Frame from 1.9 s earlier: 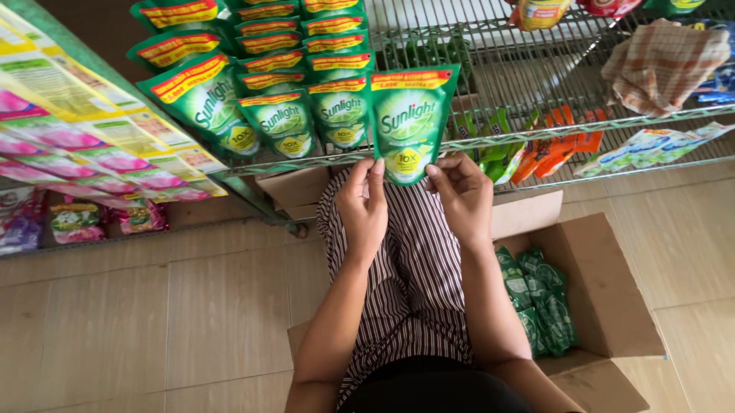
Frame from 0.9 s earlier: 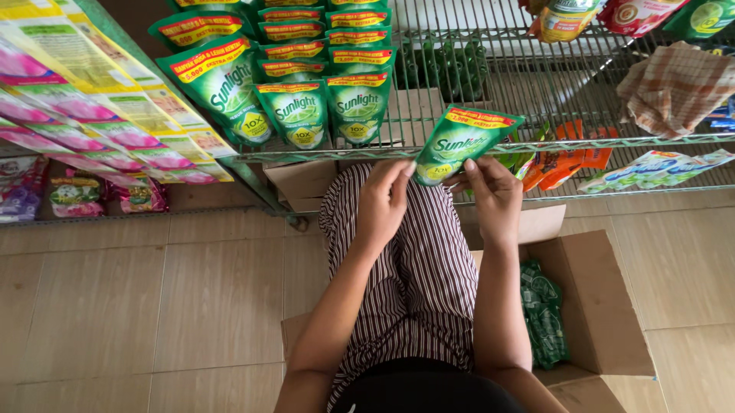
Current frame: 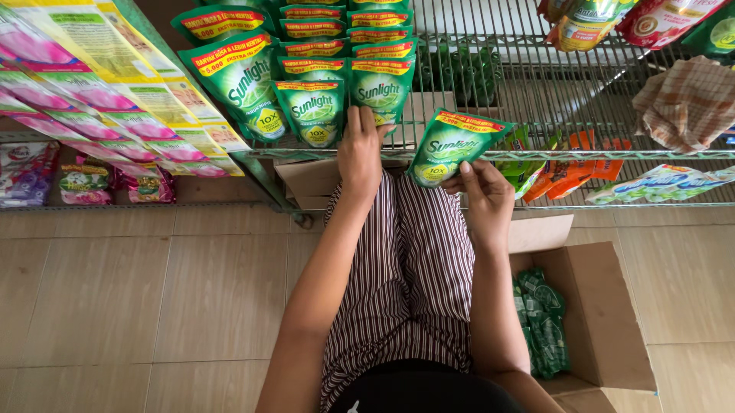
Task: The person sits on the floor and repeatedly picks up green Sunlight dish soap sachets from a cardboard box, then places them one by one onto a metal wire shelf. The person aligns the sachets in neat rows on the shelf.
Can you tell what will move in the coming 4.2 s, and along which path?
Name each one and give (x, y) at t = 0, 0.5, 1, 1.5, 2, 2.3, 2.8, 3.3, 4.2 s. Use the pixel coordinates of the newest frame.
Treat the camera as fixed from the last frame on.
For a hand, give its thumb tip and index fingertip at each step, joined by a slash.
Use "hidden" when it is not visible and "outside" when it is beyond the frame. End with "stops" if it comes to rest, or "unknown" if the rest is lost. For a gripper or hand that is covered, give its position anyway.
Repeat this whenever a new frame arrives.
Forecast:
green Sunlight dish soap sachet: (455, 147) (455, 134) (391, 106) (380, 99) (380, 104) (377, 106) (376, 107) (380, 117) (380, 117)
left hand: (393, 128)/(366, 118) (392, 126)/(365, 115) (350, 142)/(346, 124) (364, 139)/(348, 122) (362, 136)/(348, 117) (353, 144)/(344, 115) (348, 164)/(358, 119) (376, 135)/(381, 103) (369, 128)/(394, 87)
right hand: (464, 166)/(457, 164) (465, 152)/(456, 157) (409, 123)/(402, 121) (382, 137)/(393, 119) (377, 138)/(392, 122) (374, 141)/(392, 124) (372, 142)/(394, 127) (416, 110)/(423, 89) (411, 103)/(406, 86)

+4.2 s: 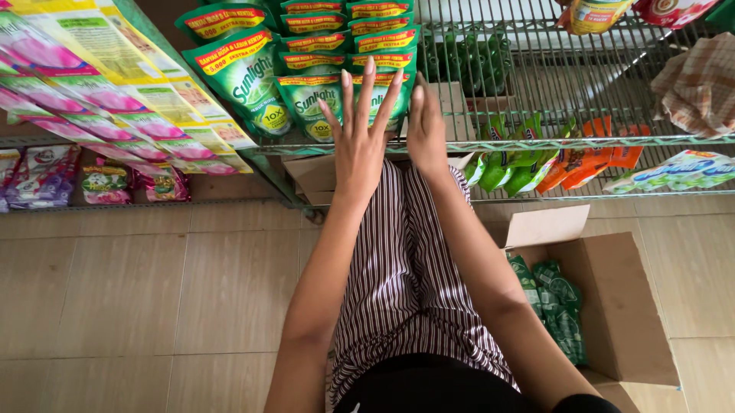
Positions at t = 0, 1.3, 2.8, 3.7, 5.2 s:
left hand: (376, 122)/(399, 79) (416, 122)/(406, 80) (585, 232)/(604, 208) (573, 234)/(573, 223) (527, 104)/(543, 69)
right hand: (418, 94)/(412, 77) (430, 114)/(440, 90) (507, 301)/(521, 301) (533, 323)/(538, 330) (612, 113)/(593, 115)

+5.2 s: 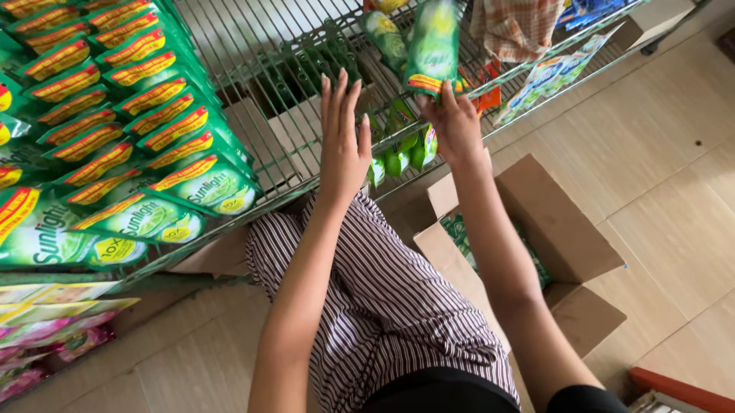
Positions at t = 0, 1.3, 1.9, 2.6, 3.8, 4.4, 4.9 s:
green Sunlight dish soap sachet: hidden hidden hidden (543, 228) (370, 78) (376, 95) (355, 120)
left hand: (365, 116)/(358, 81) (511, 214)/(527, 177) (514, 216)/(523, 176) (503, 200)/(516, 173) (351, 132)/(327, 99) (361, 143)/(331, 106) (342, 135)/(344, 134)
right hand: (451, 79)/(438, 87) (486, 265)/(525, 254) (527, 265)/(527, 259) (576, 219)/(574, 222) (414, 115)/(423, 104) (389, 56)/(392, 50) (348, 79)/(345, 65)

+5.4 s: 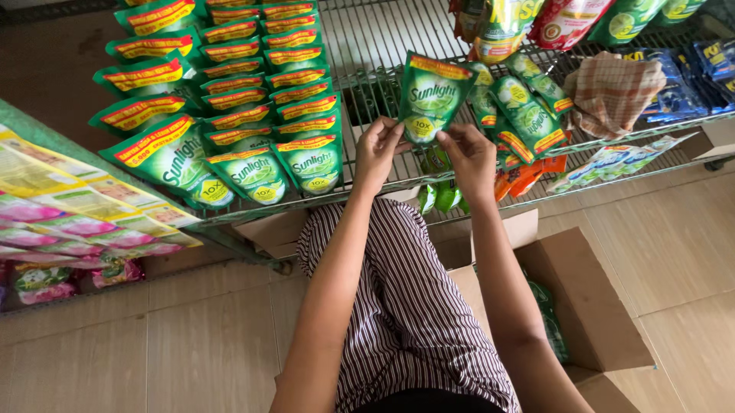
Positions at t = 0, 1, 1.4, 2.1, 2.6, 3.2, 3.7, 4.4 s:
green Sunlight dish soap sachet: (432, 98) (421, 76) (364, 6) outside outside (349, 22) stops
green Sunlight dish soap sachet: (529, 116) (529, 116) (529, 116) (529, 116) (529, 116) (529, 116) (518, 113) (446, 147)
left hand: (398, 125)/(401, 132) (389, 118)/(380, 95) (385, 119)/(358, 88) (387, 117)/(359, 90) (385, 116)/(360, 89) (385, 124)/(372, 91) (414, 143)/(407, 103) (417, 152)/(422, 136)
right hand: (440, 133)/(443, 130) (437, 99)/(432, 98) (382, 26)/(380, 25) (365, 15)/(363, 14) (362, 11)/(359, 8) (392, 104)/(392, 93) (505, 126)/(545, 103) (485, 140)/(472, 127)

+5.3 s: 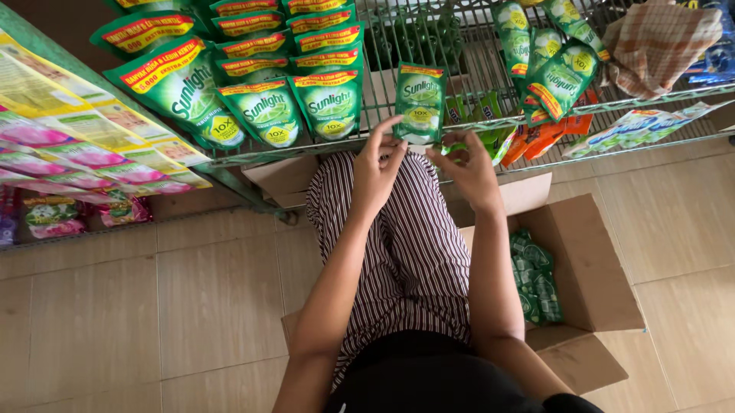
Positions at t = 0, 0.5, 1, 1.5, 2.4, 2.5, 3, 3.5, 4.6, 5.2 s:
green Sunlight dish soap sachet: (419, 106) (422, 103) (422, 107) (426, 136) (444, 116) (444, 108) (445, 17) outside outside outside
left hand: (404, 147)/(397, 122) (414, 144)/(411, 122) (417, 151)/(418, 133) (396, 138)/(404, 140) (417, 117)/(405, 86) (419, 109)/(404, 74) (396, 58)/(374, 28) (396, 77)/(385, 34) (398, 71)/(388, 32) (400, 69)/(392, 33)
right hand: (431, 154)/(444, 143) (443, 140)/(445, 149) (452, 139)/(446, 150) (454, 163)/(453, 168) (460, 140)/(461, 127) (458, 133)/(454, 124) (462, 39)/(458, 39) outside outside outside

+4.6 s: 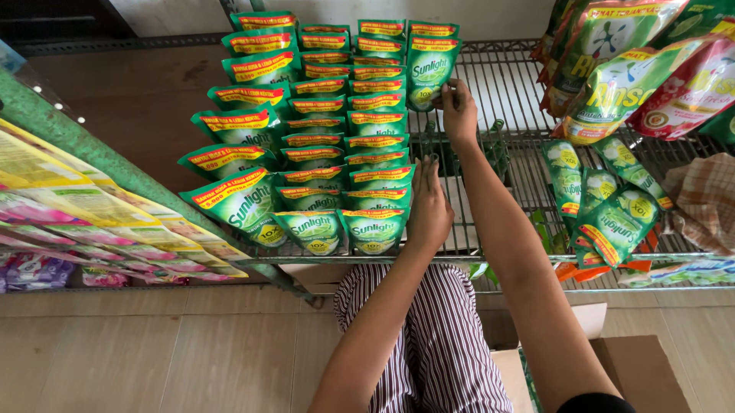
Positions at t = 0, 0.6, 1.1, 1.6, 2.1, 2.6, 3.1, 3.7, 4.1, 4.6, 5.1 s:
green Sunlight dish soap sachet: (431, 73) (432, 71) (428, 104) stops
green Sunlight dish soap sachet: (618, 225) (618, 225) (618, 225) (608, 238) (600, 237) (488, 206) (494, 186) (497, 171) (490, 165) (502, 180) (498, 130)
left hand: (438, 195)/(432, 162) (440, 194)/(436, 163) (439, 186)/(436, 168) (472, 209)/(470, 183) (468, 204)/(465, 182) (471, 215)/(469, 204) (462, 201)/(453, 205) (455, 196)/(453, 193) (448, 194)/(451, 193) (457, 198)/(457, 195) (450, 202)/(447, 168)
right hand: (444, 86)/(441, 86) (442, 98)/(449, 89) (483, 175)/(490, 159) (586, 267)/(597, 256) (616, 224)/(618, 223) (526, 196)/(521, 198) (538, 176)/(544, 164) (483, 220)/(481, 221) (492, 214)/(493, 215) (505, 209)/(500, 205) (506, 157)/(503, 153)

